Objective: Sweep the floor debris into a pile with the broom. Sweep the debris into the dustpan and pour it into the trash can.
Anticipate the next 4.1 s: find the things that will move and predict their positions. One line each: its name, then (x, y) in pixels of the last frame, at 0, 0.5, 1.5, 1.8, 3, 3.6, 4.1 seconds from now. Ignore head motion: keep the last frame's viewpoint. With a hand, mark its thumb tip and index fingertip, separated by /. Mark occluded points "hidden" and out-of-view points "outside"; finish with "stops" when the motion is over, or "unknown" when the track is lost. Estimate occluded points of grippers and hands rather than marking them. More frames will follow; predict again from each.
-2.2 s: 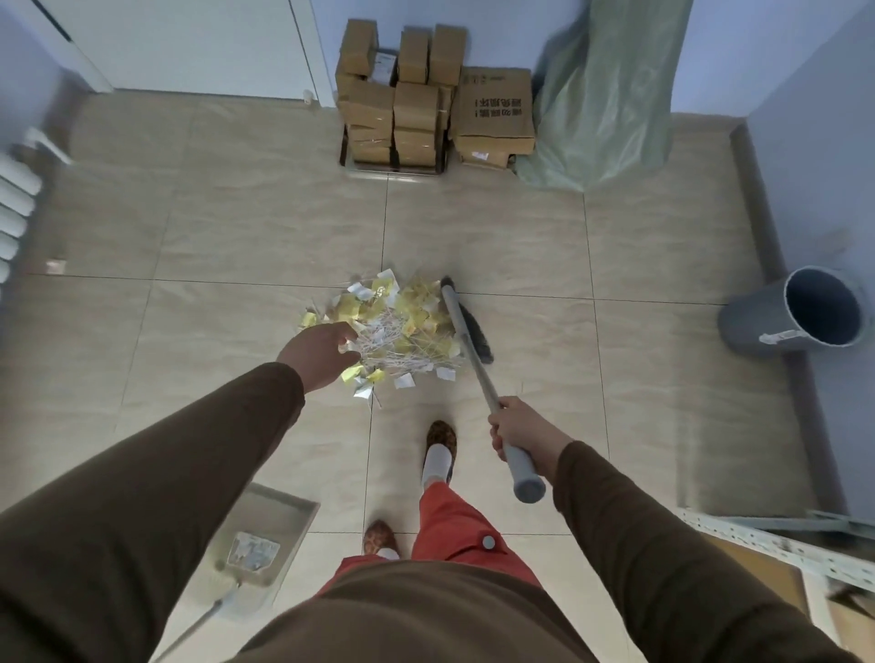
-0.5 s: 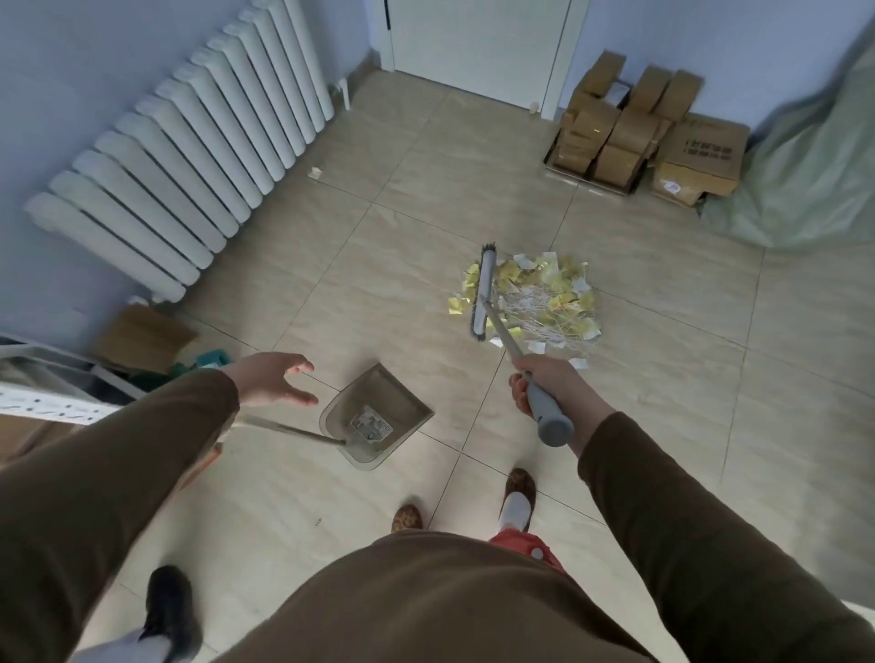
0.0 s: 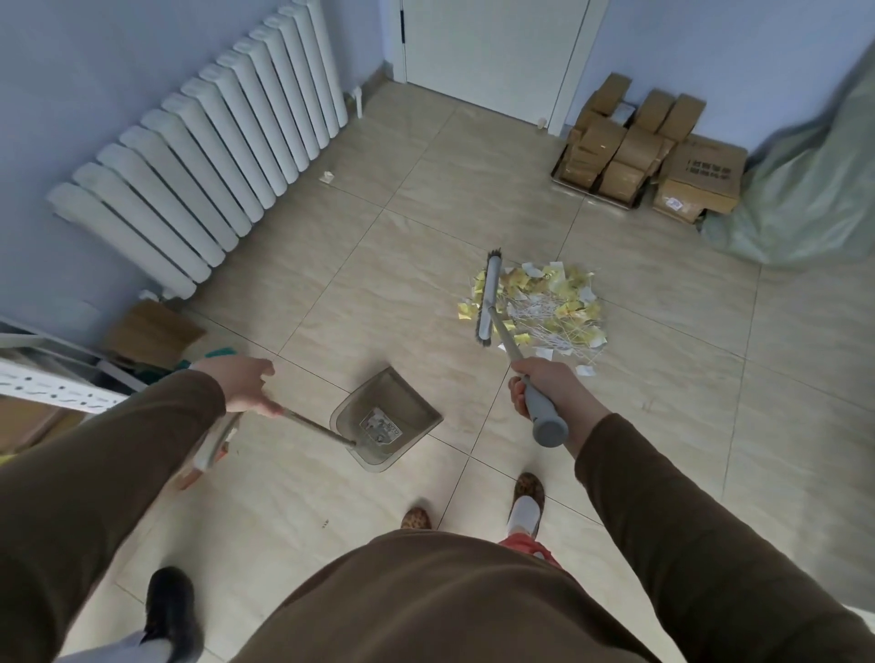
grey broom: (505, 338) (503, 342) (654, 263) (673, 237) (646, 274) (717, 289) (655, 293)
long-handled translucent dustpan: (379, 424) (380, 420) (425, 335) (436, 316) (501, 306) (505, 314) (522, 327)
pile of yellow and white scraps and sticks: (544, 309) (544, 309) (544, 309) (544, 309) (594, 266) (633, 243) (632, 247)
left hand: (282, 414)/(272, 371) (345, 349)/(319, 335) (452, 231)/(445, 233) (468, 185)/(463, 187) (576, 160)/(571, 163) (558, 191)/(550, 191) (605, 201)/(601, 203)
right hand: (509, 367)/(514, 369) (515, 374)/(516, 378) (668, 311)/(670, 303) (687, 278)/(690, 269) (694, 322)/(675, 305) (741, 337)/(738, 331) (673, 331)/(669, 321)

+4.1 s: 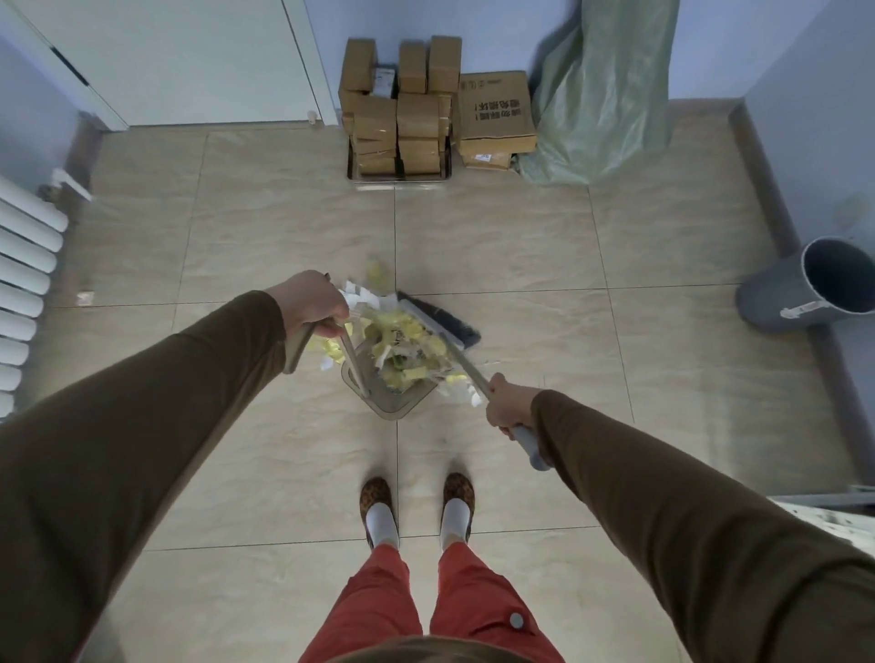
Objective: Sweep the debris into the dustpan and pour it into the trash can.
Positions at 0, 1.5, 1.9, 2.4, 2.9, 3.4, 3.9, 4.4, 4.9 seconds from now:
grey broom: (465, 365) (491, 433) (559, 422) (735, 398) outside outside outside outside outside
long-handled translucent dustpan: (387, 376) (402, 431) (453, 400) (653, 349) outside outside outside outside outside
pile of yellow and white scraps and sticks: (405, 346) (410, 429) (475, 398) (689, 342) outside outside outside outside outside
left hand: (340, 315)/(341, 313) (329, 398)/(337, 384) (373, 386)/(387, 368) (588, 300)/(614, 286) outside outside outside outside outside
right hand: (496, 413)/(493, 385) (543, 496)/(530, 468) (606, 497)/(592, 461) (770, 480)/(753, 445) outside outside outside outside outside

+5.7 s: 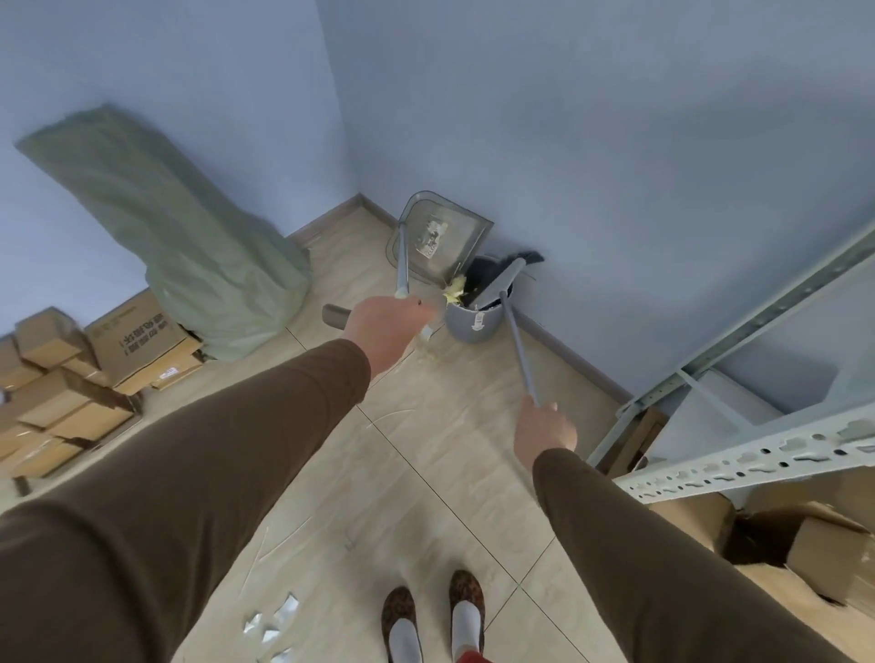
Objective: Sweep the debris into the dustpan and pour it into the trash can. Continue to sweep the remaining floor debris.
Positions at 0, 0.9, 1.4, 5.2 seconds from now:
grey broom: (518, 346) (527, 360) (525, 357) (374, 279)
long-handled translucent dustpan: (435, 239) (432, 247) (392, 257) (288, 366)
left hand: (382, 321)/(417, 309) (352, 350)/(392, 338) (315, 344)/(348, 323) (103, 238)/(117, 207)
right hand: (532, 424)/(531, 397) (589, 456)/(566, 417) (594, 488)/(572, 433) (380, 303)/(385, 310)

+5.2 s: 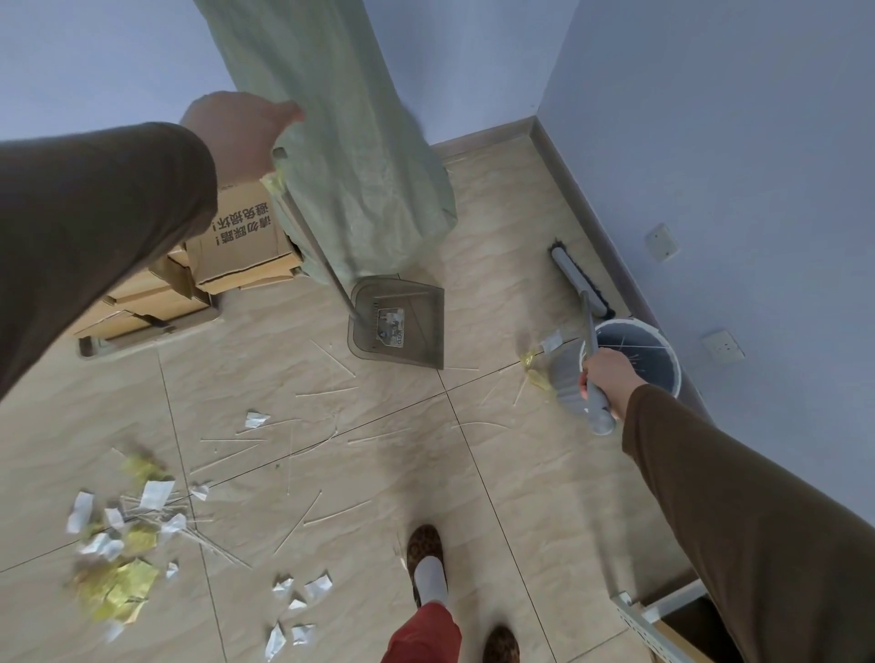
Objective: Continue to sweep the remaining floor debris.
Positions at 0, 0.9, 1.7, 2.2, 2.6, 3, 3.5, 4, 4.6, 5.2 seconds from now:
grey broom: (589, 325) (545, 412) (563, 638) outside outside outside outside (218, 529) outside outside
left hand: (259, 157)/(291, 105) (425, 367)/(437, 340) outside/(405, 607) outside outside outside outside outside outside outside
right hand: (589, 369)/(583, 371) (549, 489)/(545, 469) outside outside outside outside outside (256, 591)/(257, 558) outside outside/(4, 633)

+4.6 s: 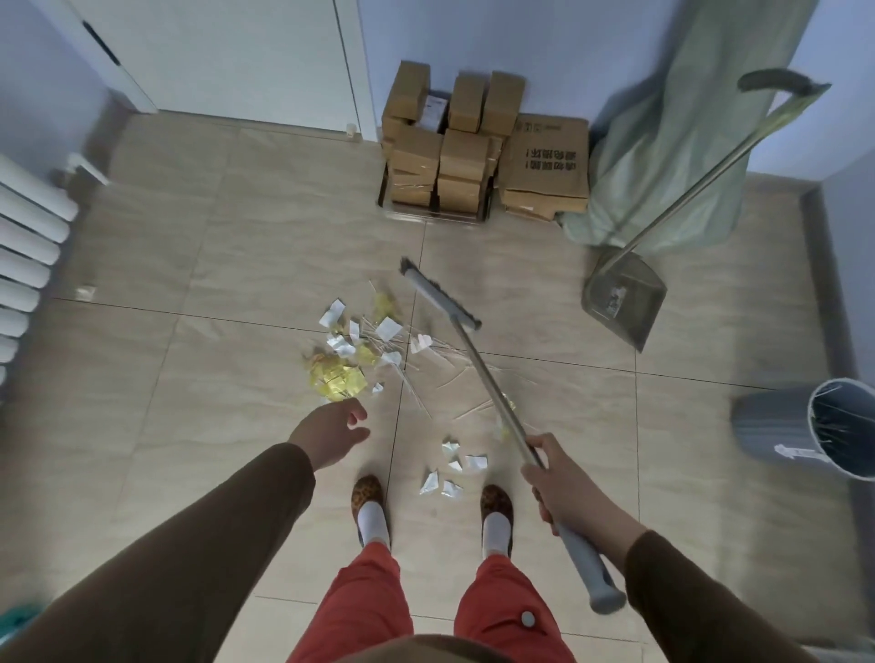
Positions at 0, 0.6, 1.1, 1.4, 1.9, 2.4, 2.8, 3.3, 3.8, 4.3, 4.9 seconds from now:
grey broom: (485, 376) (363, 315) (507, 396) (524, 457) (318, 549) (461, 576) outside (628, 593) outside (770, 572) (812, 482)
pile of yellow and white scraps and sticks: (355, 353) (355, 353) (413, 423) (441, 474) (441, 474) (456, 536) (468, 574) (552, 512) (595, 509) (607, 477) (600, 432)
left hand: (365, 431)/(363, 420) (279, 436)/(280, 425) (326, 488)/(326, 476) (347, 532)/(346, 516) (294, 582)/(292, 565) (313, 614)/(315, 594) (338, 639)/(341, 617) (455, 646)/(451, 628) (541, 631)/(534, 612) (569, 588)/(562, 569) (584, 470)/(579, 456)
right hand: (527, 465)/(521, 442) (421, 347)/(411, 341) (613, 395)/(579, 388) (639, 518)/(608, 483) (345, 561)/(341, 564) (507, 630)/(499, 609) outside (694, 628)/(665, 594) outside (868, 621)/(809, 572) (851, 536)/(837, 526)

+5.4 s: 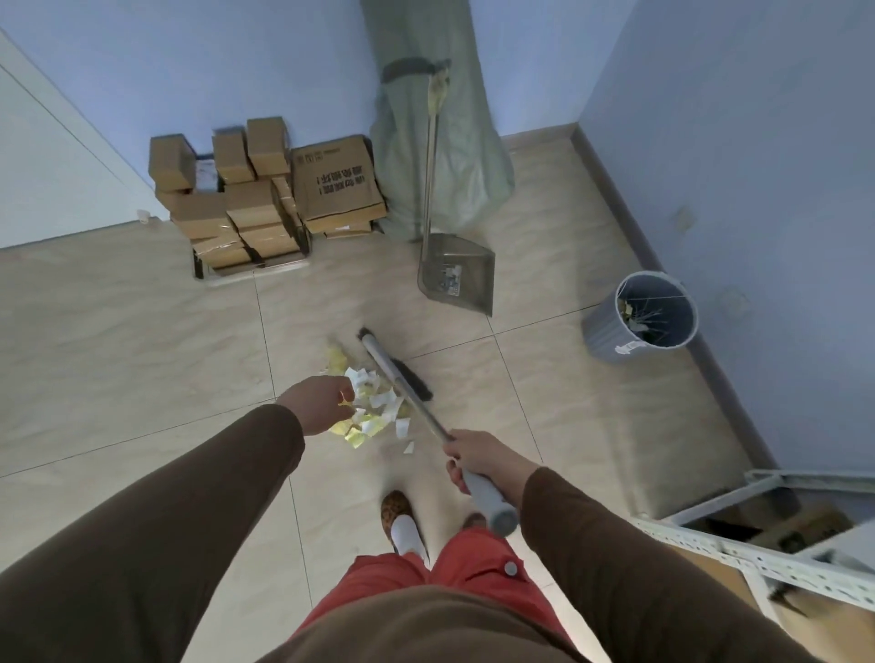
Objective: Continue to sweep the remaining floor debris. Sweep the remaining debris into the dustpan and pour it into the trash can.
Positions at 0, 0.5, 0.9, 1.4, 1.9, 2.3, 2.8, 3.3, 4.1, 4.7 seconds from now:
grey broom: (421, 410) (487, 347) (508, 297) (521, 343) (526, 423) (585, 305) (597, 276) (448, 416) (337, 551) (363, 481)
long-handled translucent dustpan: (453, 271) (453, 271) (481, 207) (468, 227) (383, 294) (418, 285) (445, 273) (295, 435) (219, 645) (256, 607)
pile of yellow and white scraps and sticks: (369, 403) (358, 411) (358, 411) (358, 411) (358, 411) (358, 411) (358, 411) (358, 411) (262, 535) (251, 525)
left hand: (349, 410)/(348, 399) (403, 183)/(403, 165) (437, 82)/(433, 28) (405, 205)/(408, 189) (290, 266)/(295, 264) (310, 258)/(316, 251) (322, 264)/(332, 255) (92, 458)/(110, 447) (134, 570)/(140, 573) (180, 582)/(179, 579)
right hand: (454, 456)/(440, 452) (521, 397)/(522, 397) (539, 326)/(541, 331) (552, 372)/(557, 380) (551, 460)/(553, 465) (585, 342)/(581, 339) (588, 312)/(584, 309) (447, 465)/(451, 455) (346, 598)/(338, 587) (380, 531)/(387, 505)

